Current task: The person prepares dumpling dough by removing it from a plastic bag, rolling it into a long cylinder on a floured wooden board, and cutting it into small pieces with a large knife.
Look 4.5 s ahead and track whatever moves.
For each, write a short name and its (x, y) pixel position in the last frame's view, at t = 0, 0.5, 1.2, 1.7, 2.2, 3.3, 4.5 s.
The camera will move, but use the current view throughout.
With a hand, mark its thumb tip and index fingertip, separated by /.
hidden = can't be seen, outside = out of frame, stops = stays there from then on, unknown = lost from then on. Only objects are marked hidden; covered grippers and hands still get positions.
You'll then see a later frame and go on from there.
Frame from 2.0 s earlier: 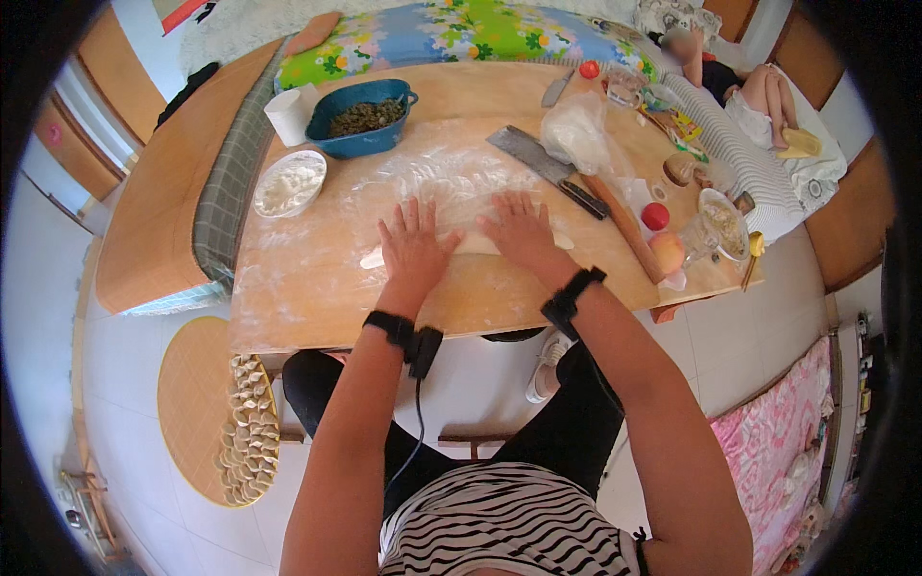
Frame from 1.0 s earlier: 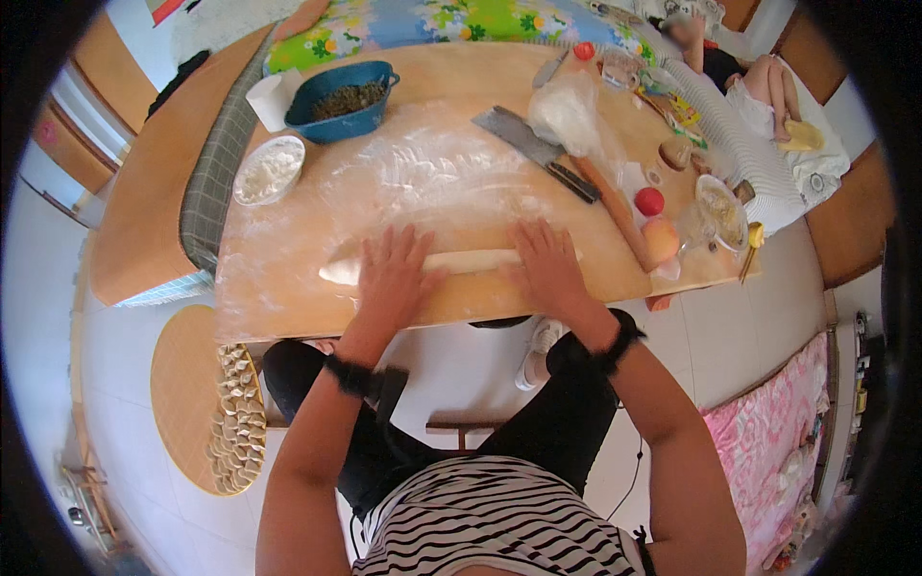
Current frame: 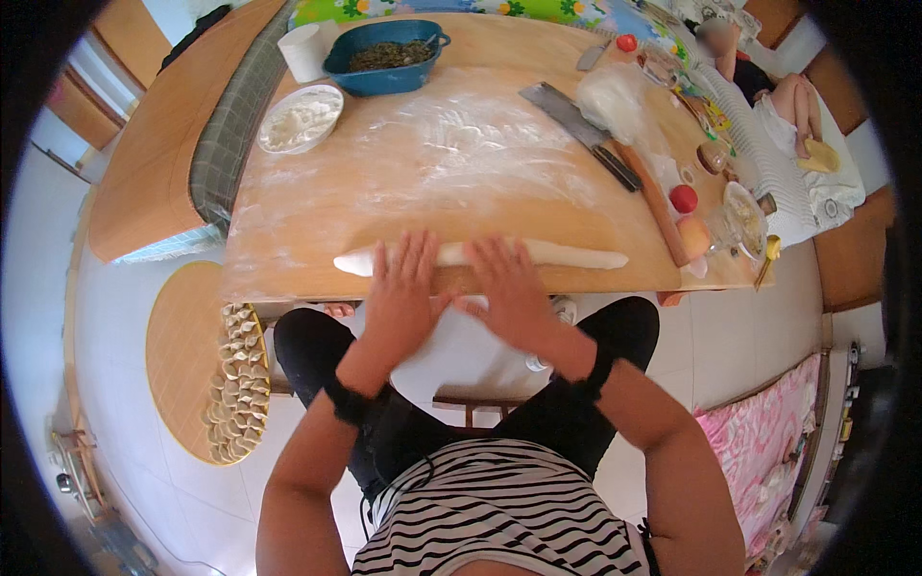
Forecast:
long dough roll: (475, 253) (465, 269) (469, 262) (463, 208) (466, 208) (478, 263) (487, 275)
right hand: (457, 301)/(473, 241) (506, 311)/(511, 254) (508, 301)/(522, 248) (480, 204)/(497, 165) (520, 204)/(534, 165) (549, 310)/(565, 256) (595, 315)/(605, 268)

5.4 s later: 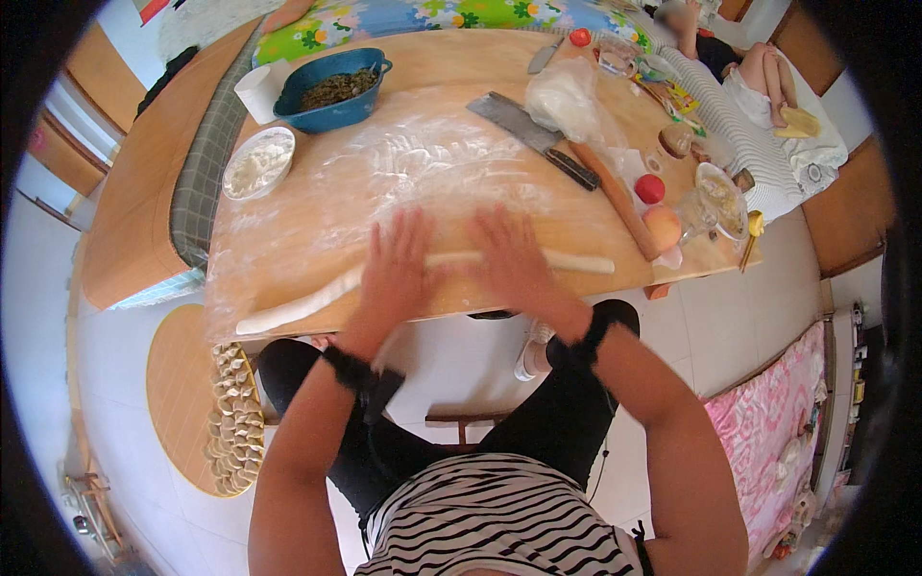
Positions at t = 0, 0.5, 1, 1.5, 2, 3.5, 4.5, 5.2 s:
long dough roll: (429, 261) (422, 279) (413, 275) (401, 250) (392, 235) (423, 287) (425, 232) (435, 232)
left hand: (443, 270)/(427, 221) (406, 295)/(393, 244) (423, 311)/(402, 257) (364, 254)/(341, 216) (313, 242)/(291, 213) (426, 329)/(403, 271) (379, 264)/(379, 229) (423, 232)/(395, 193)
right hand: (461, 274)/(476, 222) (502, 290)/(503, 246) (429, 320)/(433, 260) (442, 256)/(447, 214) (469, 218)/(480, 179) (504, 316)/(500, 262) (567, 238)/(564, 208) (513, 241)/(519, 196)

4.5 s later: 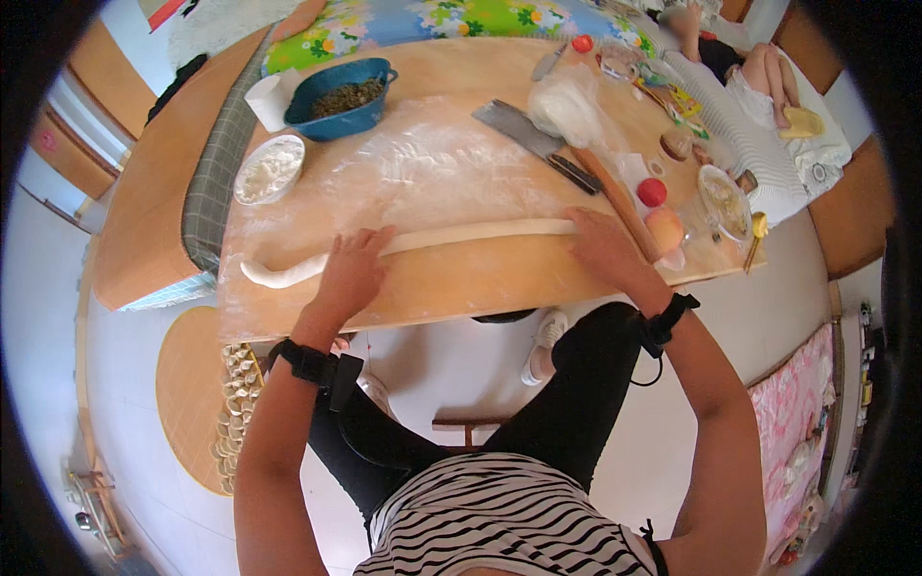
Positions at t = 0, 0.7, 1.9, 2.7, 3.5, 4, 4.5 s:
long dough roll: (432, 236) (442, 236) (437, 273) (434, 291) (418, 255) (421, 266) (430, 275)
left hand: (387, 267)/(387, 233) (430, 236)/(403, 198) (406, 289)/(392, 245) (463, 333)/(455, 275) (414, 271)/(389, 226) (406, 294)/(388, 247) (394, 293)/(383, 249)
right hand: (571, 242)/(568, 213) (518, 246)/(524, 202) (549, 286)/(555, 239) (502, 313)/(507, 260) (427, 290)/(442, 235) (491, 276)/(498, 226) (557, 289)/(565, 240)

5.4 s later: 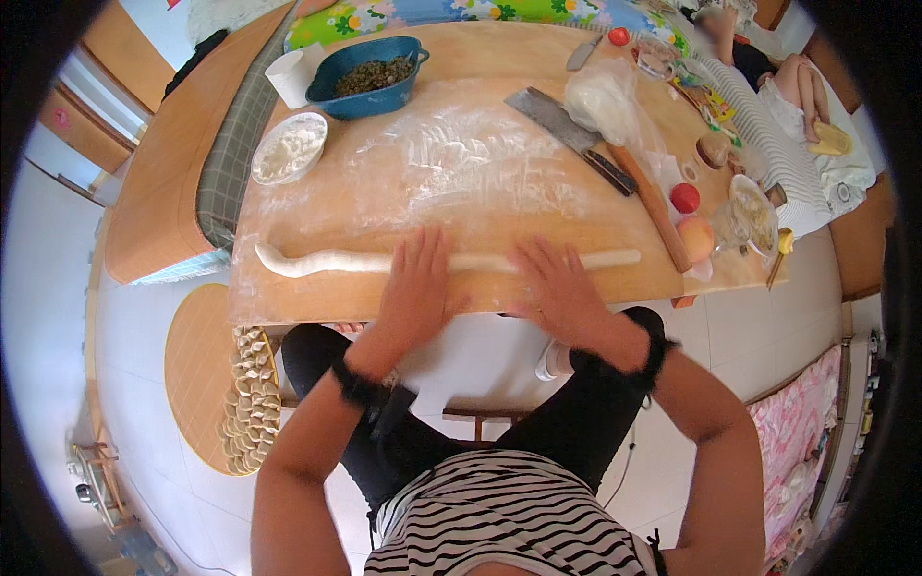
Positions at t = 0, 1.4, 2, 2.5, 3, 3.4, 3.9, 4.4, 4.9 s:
long dough roll: (454, 262) (486, 243) (479, 269) (500, 269) (527, 268) (540, 268) (521, 266) stops
large cleaver with dark handle: (569, 134) (569, 134) (572, 135) (675, 242) (650, 289) (652, 287) (648, 269) (634, 274) (633, 281)
left hand: (468, 286)/(443, 231) (484, 257)/(470, 205) (478, 299)/(479, 251) (602, 291)/(605, 264) (598, 283)/(603, 264) (597, 286)/(604, 266) (581, 269)/(586, 250) (584, 267)/(590, 252) (575, 281)/(583, 266)
right hand: (514, 302)/(520, 246) (585, 255)/(595, 211) (597, 167)/(587, 144) (693, 283)/(670, 273) (662, 357)/(652, 330) (668, 354)/(655, 333) (666, 335)/(652, 313) (652, 328)/(639, 307) (655, 347)/(636, 327)

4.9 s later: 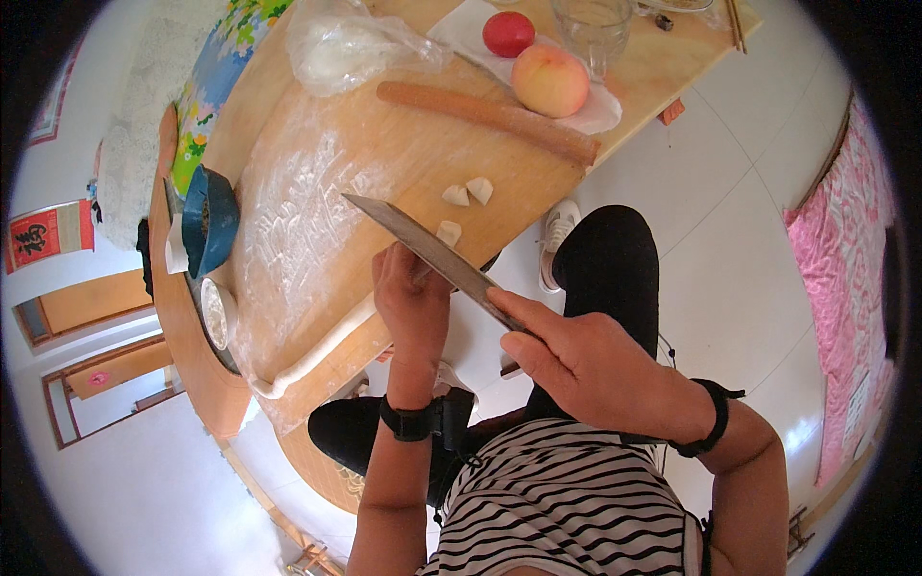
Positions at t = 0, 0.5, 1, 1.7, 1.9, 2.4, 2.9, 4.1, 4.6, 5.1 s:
long dough roll: (349, 323) (343, 328) (339, 331) (335, 336) (337, 335) (326, 342) (324, 343) (315, 354) stops
large cleaver with dark handle: (447, 262) (426, 233) (430, 266) (417, 289) (422, 289) (384, 283) (364, 259) (365, 304) (341, 279) (366, 330)
left hand: (436, 265)/(429, 247) (440, 266)/(431, 246) (421, 263)/(411, 247) (427, 282)/(411, 267) (430, 283)/(415, 270) (401, 277)/(386, 262) (401, 277)/(387, 261) (384, 290)/(372, 278) (378, 292)/(365, 280) (392, 311)/(377, 299)
right hand: (510, 345)/(503, 301) (472, 292)/(470, 254) (489, 337)/(485, 299) (484, 363)/(482, 318) (488, 361)/(484, 320) (449, 350)/(450, 309) (407, 304)/(409, 273) (432, 362)/(427, 321) (390, 319)/(387, 284) (425, 383)/(429, 340)

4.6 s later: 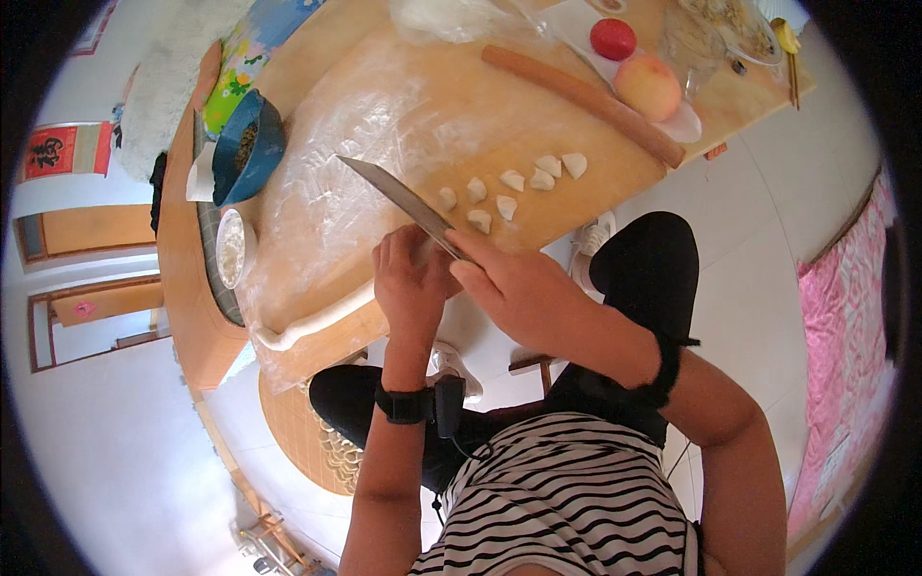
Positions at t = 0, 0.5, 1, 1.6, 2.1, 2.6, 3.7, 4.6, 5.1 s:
long dough roll: (344, 305) (346, 306) (335, 311) (332, 313) (331, 314) (323, 317) (320, 320) (316, 321) (312, 323)
large cleaver with dark handle: (424, 216) (451, 270) (417, 247) (391, 233) (420, 281) (387, 255) (395, 293) (377, 290) (359, 229)
left hand: (435, 248)/(425, 233) (445, 272)/(434, 254) (418, 254)/(411, 242) (414, 260)/(402, 245) (422, 282)/(412, 265) (405, 271)/(395, 260) (403, 294)/(392, 281) (389, 286)/(377, 274) (396, 280)/(368, 255)
right hand: (465, 270)/(461, 236) (497, 341)/(497, 301) (470, 318)/(468, 277) (429, 288)/(431, 257) (470, 356)/(471, 318) (433, 317)/(435, 280) (449, 357)/(444, 317) (418, 349)/(425, 317) (417, 298)/(410, 256)

